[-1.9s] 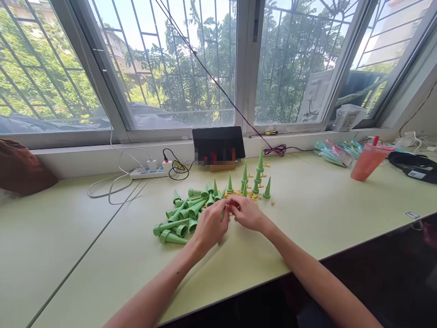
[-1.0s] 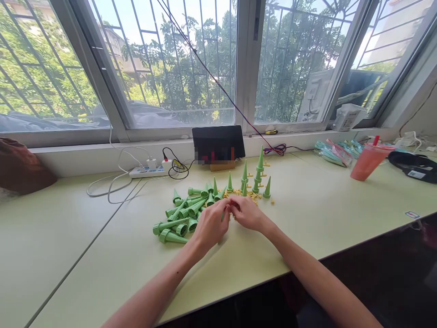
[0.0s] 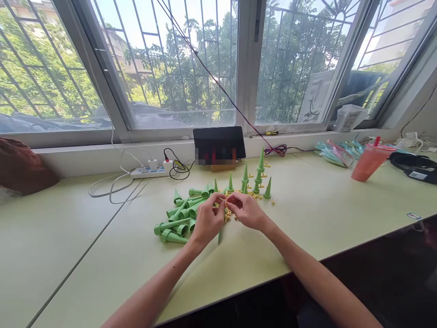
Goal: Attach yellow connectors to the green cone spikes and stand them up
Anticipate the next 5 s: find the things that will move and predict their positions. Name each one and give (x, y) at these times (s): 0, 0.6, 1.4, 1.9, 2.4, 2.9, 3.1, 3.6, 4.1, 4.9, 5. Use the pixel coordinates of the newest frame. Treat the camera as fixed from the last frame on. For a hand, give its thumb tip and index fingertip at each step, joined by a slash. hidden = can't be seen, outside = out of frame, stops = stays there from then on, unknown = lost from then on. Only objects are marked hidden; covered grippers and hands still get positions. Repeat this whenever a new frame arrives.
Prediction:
green cone spike: (222, 226) (222, 226) (222, 222) (221, 218) (221, 213) (217, 208) (218, 208) (220, 208) stops
left hand: (227, 202)/(227, 201) (224, 200)/(224, 199) (224, 210)/(222, 209) (224, 206)/(225, 204) (224, 203)/(227, 201) (217, 194)/(216, 194) (218, 193)/(216, 194) (220, 194)/(218, 196) (229, 202)/(222, 194) stops
right hand: (227, 204)/(225, 206) (232, 196)/(232, 200) (234, 193)/(234, 198) (234, 193)/(233, 197) (235, 192)/(234, 196) (234, 193)/(233, 197) (232, 195)/(232, 199) (230, 197)/(230, 200) stops

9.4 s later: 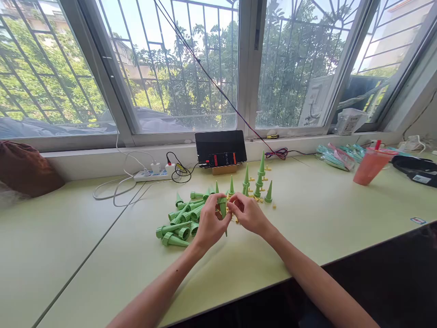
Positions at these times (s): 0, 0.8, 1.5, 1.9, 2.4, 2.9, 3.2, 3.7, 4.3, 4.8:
right hand: (228, 204)/(231, 207) (228, 202)/(236, 215) (228, 204)/(233, 213) (228, 204)/(232, 212) (228, 204)/(232, 213) (228, 206)/(230, 213) (228, 206)/(230, 213) (228, 207)/(230, 213) (228, 207)/(231, 214) (228, 208)/(234, 215)

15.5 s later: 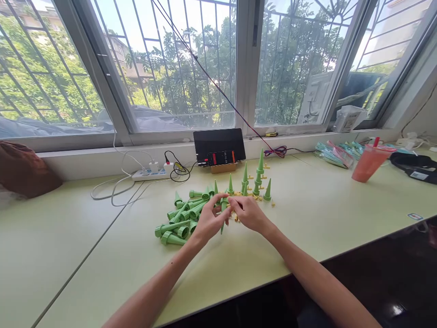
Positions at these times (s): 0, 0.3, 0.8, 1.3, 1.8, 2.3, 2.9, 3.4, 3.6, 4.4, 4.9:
green cone spike: (224, 211) (224, 211) (223, 211) (222, 209) (221, 210) (221, 208) (224, 204) (226, 201) stops
left hand: (234, 207)/(230, 197) (233, 209)/(231, 197) (229, 209)/(232, 197) (230, 205)/(225, 194) (223, 198)/(216, 192) (224, 196)/(219, 192) (225, 197)/(224, 196) (224, 200)/(228, 197) (223, 202)/(228, 197) (227, 205)/(230, 197) (225, 205)/(228, 198)
right hand: (229, 198)/(235, 213) (229, 199)/(237, 213) (230, 198)/(238, 212) (229, 198)/(239, 210) (226, 216)/(221, 207) (227, 213)/(222, 207) (225, 210)/(226, 206) (226, 205)/(229, 206) stops

